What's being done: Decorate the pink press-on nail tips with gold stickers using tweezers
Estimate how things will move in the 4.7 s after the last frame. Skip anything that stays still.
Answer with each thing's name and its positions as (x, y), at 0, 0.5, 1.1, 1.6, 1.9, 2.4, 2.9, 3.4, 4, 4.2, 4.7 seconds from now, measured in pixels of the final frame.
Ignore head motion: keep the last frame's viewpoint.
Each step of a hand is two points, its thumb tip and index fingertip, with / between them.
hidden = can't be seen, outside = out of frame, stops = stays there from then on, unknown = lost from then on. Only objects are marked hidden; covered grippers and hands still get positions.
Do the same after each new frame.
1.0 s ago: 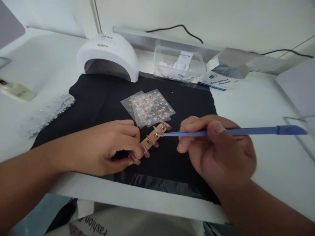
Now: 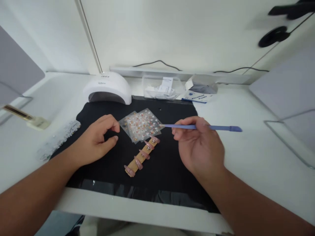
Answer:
purple tweezers: (201, 127) (201, 124) (205, 126) (192, 113) (164, 112) (174, 110) (213, 118) (233, 161) (227, 154) (233, 155) (233, 154)
clear sheet of gold stickers: (134, 127) (134, 127) (134, 127) (134, 127) (138, 126) (141, 126) (147, 127) (157, 142) (159, 149) stops
left hand: (114, 135)/(115, 135) (128, 129)/(127, 119) (130, 127)/(128, 118) unknown
right hand: (197, 113)/(183, 123) (199, 110)/(185, 115) (201, 113)/(186, 122) (185, 103)/(167, 110) (153, 107)/(147, 102) (175, 101)/(158, 112) (219, 109)/(183, 116) (247, 163)/(191, 153) (237, 155)/(189, 146) (239, 156)/(192, 148) (234, 154)/(189, 147)

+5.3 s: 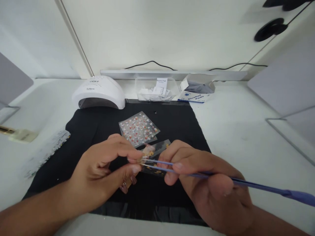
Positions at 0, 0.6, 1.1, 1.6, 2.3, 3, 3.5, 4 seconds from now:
purple tweezers: (229, 180) (225, 178) (223, 177) (222, 176) (222, 181) (220, 184) (219, 182) (217, 185)
clear sheet of gold stickers: (155, 159) (156, 159) (155, 159) (155, 159) (157, 178) (153, 159) stops
left hand: (138, 164)/(149, 158) (139, 168)/(150, 164) (138, 168)/(144, 172) (138, 168)/(145, 170) (143, 174)/(154, 161) (140, 173)/(148, 165) (140, 166)/(147, 154) (140, 165)/(145, 160)
right hand: (226, 176)/(174, 170) (231, 181)/(177, 177) (230, 181)/(175, 178) (235, 180)/(179, 180) (237, 188)/(179, 183) (225, 197)/(172, 185) (227, 197)/(174, 176) (222, 190)/(170, 180)

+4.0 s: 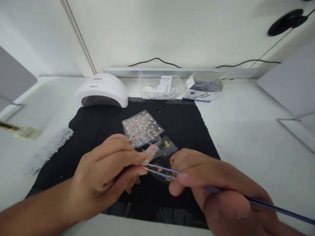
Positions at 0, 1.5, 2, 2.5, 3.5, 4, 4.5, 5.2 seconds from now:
purple tweezers: (235, 195) (229, 195) (228, 179) (225, 177) (228, 179) (226, 178) (224, 179) (212, 169)
clear sheet of gold stickers: (160, 161) (159, 170) (159, 177) (156, 174) (154, 169) (156, 174) stops
left hand: (144, 166)/(151, 162) (144, 172)/(146, 165) (148, 176)/(147, 166) (147, 179)/(145, 168) (145, 174)/(146, 164) (148, 177)/(151, 166) (149, 180)/(152, 169) (148, 180)/(151, 166)
right hand: (241, 201)/(179, 185) (233, 199)/(179, 184) (221, 168)/(180, 173) (216, 167)/(178, 177) (222, 167)/(184, 176) (222, 173)/(179, 173) (217, 173)/(175, 176) (206, 160)/(176, 171)

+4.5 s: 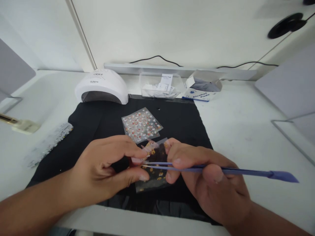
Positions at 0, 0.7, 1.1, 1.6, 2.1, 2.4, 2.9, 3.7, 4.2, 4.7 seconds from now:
purple tweezers: (220, 170) (209, 162) (211, 160) (214, 161) (217, 169) (209, 166) (201, 161) (202, 157) stops
clear sheet of gold stickers: (155, 167) (155, 168) (154, 168) (138, 139) (133, 129) (127, 127) stops
left hand: (148, 173)/(151, 162) (147, 173)/(151, 160) (146, 168)/(152, 158) (125, 130)/(122, 119) (118, 122)/(117, 115) (139, 166)/(142, 170) (141, 164)/(142, 171) (139, 161)/(138, 167) (139, 164)/(140, 169) (139, 164)/(141, 166)
right hand: (214, 165)/(175, 168) (204, 154)/(175, 164) (207, 147)/(179, 160) (216, 145)/(185, 161) (226, 155)/(188, 167) (217, 155)/(188, 170) (206, 153)/(182, 164) (206, 147)/(186, 157) stops

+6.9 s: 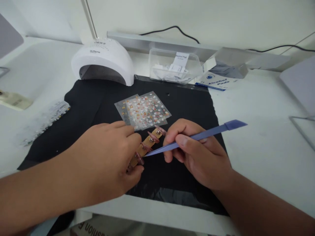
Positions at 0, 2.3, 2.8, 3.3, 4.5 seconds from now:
purple tweezers: (196, 138) (180, 125) (180, 125) (193, 120) (224, 114)
right hand: (170, 134)/(169, 144) (159, 128)/(162, 136) (160, 127)/(161, 136) (169, 118)/(173, 129) (225, 94)/(214, 109)

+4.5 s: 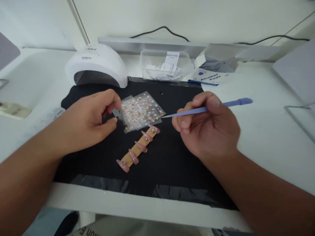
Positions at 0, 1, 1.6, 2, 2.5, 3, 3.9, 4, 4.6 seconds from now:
purple tweezers: (207, 109) (213, 103) (205, 102) (183, 100) (178, 102) (174, 103) (204, 108) (217, 110) hidden
clear sheet of gold stickers: (130, 114) (130, 114) (130, 114) (130, 114) (130, 114) (136, 114) (141, 120) (138, 126) (139, 134)
left hand: (111, 118)/(115, 114) (134, 121)/(126, 97) (133, 121)/(130, 99) (137, 120)/(132, 99) (137, 118)/(135, 98) (138, 114)/(134, 89) (139, 118)/(145, 91) (139, 124)/(151, 94) (134, 126)/(141, 101)
right hand: (205, 90)/(198, 104) (220, 86)/(198, 102) (213, 85)/(192, 100) (181, 88)/(165, 103) (177, 89)/(161, 105) (180, 87)/(162, 104) (213, 94)/(176, 111) (230, 99)/(182, 118) unknown

